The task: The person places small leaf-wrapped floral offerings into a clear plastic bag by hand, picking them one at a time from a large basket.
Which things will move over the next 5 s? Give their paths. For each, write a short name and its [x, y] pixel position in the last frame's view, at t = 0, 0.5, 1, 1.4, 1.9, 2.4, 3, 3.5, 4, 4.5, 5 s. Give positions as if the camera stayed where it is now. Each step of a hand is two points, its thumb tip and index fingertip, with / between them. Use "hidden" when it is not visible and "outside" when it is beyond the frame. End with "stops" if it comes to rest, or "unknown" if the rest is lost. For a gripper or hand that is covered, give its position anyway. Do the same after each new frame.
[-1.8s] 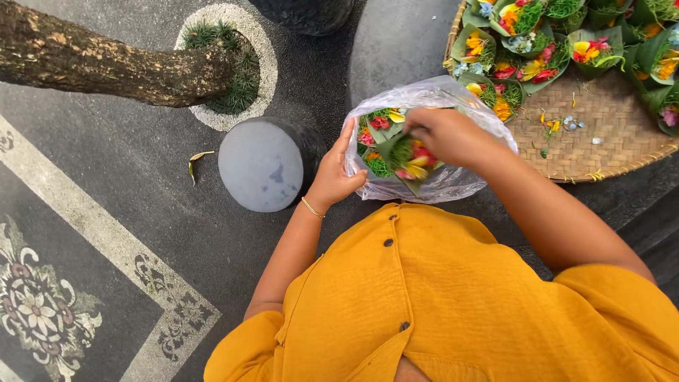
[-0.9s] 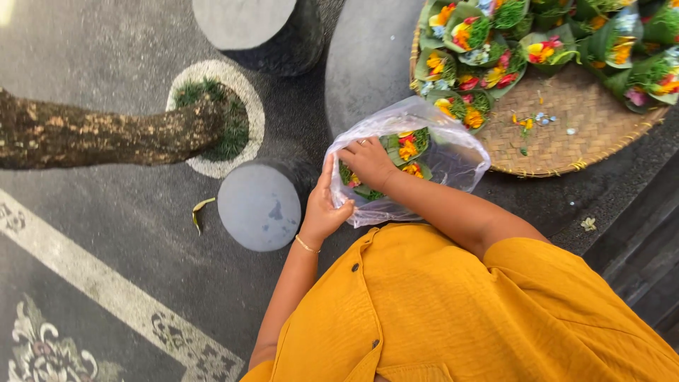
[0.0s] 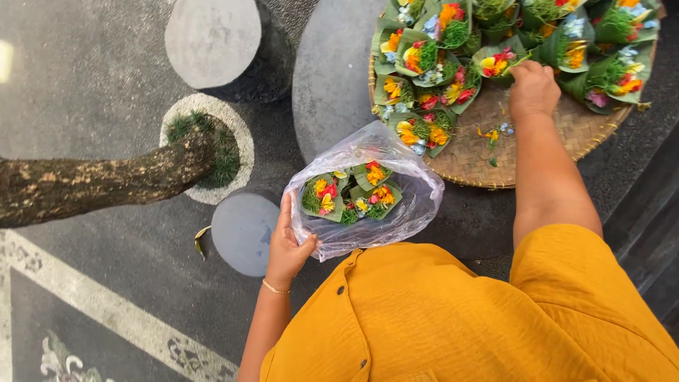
clear plastic bag: [364, 191] [363, 173] [357, 173] [348, 174] [350, 178] [354, 176] [357, 177] [351, 185] [352, 186] [353, 181] [355, 176]
leaf-wrapped offering with red and yellow flowers: [500, 62] [509, 76] [362, 189] [358, 187] [351, 196] [357, 202] stops
leaf-wrapped offering with orange and blue flowers: [412, 133] [412, 133] [412, 133] [412, 133] [412, 133] [407, 114] [450, 114] [346, 191] [348, 152] [343, 155] [343, 155]
left hand: [314, 235]/[290, 192] [312, 218]/[289, 174] [313, 214]/[285, 168] [314, 216]/[288, 168] [305, 218]/[280, 176] [305, 219]/[281, 175] [306, 217]/[284, 171] [308, 223]/[284, 177] [306, 226]/[285, 180] [303, 220]/[282, 175] [304, 217]/[283, 173]
right hand: [522, 80]/[513, 71] [523, 108]/[516, 108] [392, 207]/[382, 204] [378, 202]/[381, 203] [366, 211]/[357, 207] [413, 117]/[427, 104] [484, 106]/[479, 96] [362, 169]/[357, 163] [357, 138]/[352, 133] [412, 134]/[406, 128] [442, 108]/[445, 96]

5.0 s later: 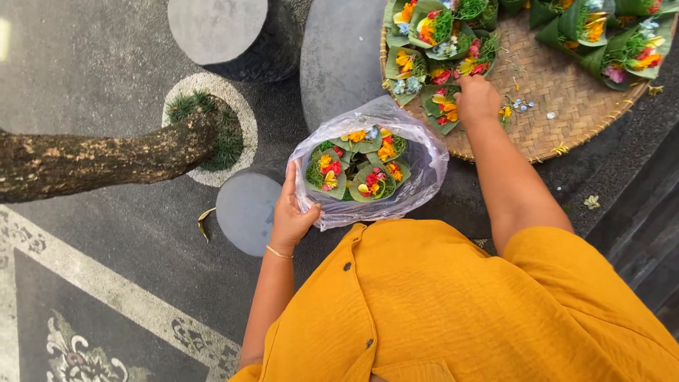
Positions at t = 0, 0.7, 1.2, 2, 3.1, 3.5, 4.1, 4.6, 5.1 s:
clear plastic bag: [369, 163] [363, 161] [368, 166] [368, 162] [372, 174] stops
leaf-wrapped offering with orange and red flowers: [445, 107] [430, 162] [384, 157] [387, 175] stops
leaf-wrapped offering with yellow and orange flowers: [432, 27] [432, 27] [432, 27] [432, 27] [432, 27] [447, 29] [374, 183] [348, 184] [350, 183]
right hand: [456, 95]/[460, 83] [463, 148]/[459, 134] [405, 153]/[401, 141] [428, 140]/[428, 140] [470, 56]/[460, 54] [470, 39]/[466, 40] [397, 208]/[393, 207] [352, 199]/[348, 193] [378, 179]/[371, 177]

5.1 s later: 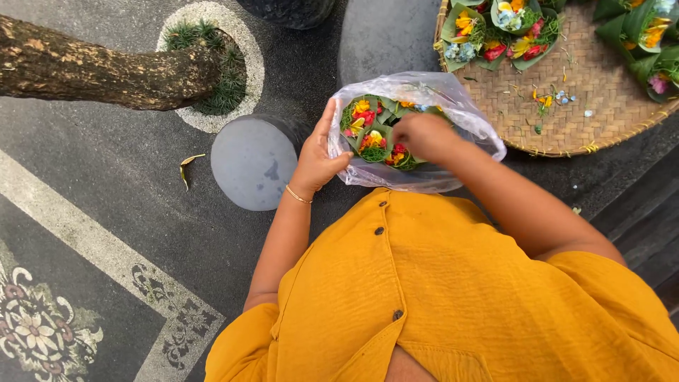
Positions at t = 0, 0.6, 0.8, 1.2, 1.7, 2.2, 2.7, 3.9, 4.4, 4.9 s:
clear plastic bag: [414, 132] [411, 130] [409, 131] [410, 130] [416, 118] [406, 124] [398, 121] [421, 115] [413, 113] [415, 119]
leaf-wrapped offering with blue, orange and red flowers: outside outside outside outside outside [387, 139] [375, 108] [381, 95] stops
leaf-wrapped offering with orange, white and blue flowers: [511, 13] [511, 13] [511, 13] [511, 13] [511, 13] [511, 13] [511, 13] outside [433, 102] [365, 122]
left hand: [349, 153]/[334, 99] [349, 156]/[334, 103] [349, 156]/[333, 103] [349, 158]/[332, 105] [353, 145]/[335, 93] [351, 142]/[336, 86] [352, 146]/[340, 89] [358, 139]/[342, 84] [355, 137]/[347, 80] [348, 149]/[340, 90]
right hand: [402, 146]/[394, 142] [421, 151]/[410, 141] [447, 141]/[433, 131] outside outside [402, 109]/[387, 107] [369, 99]/[371, 99] [548, 17]/[543, 21] [438, 146]/[440, 137] [353, 130]/[359, 122]

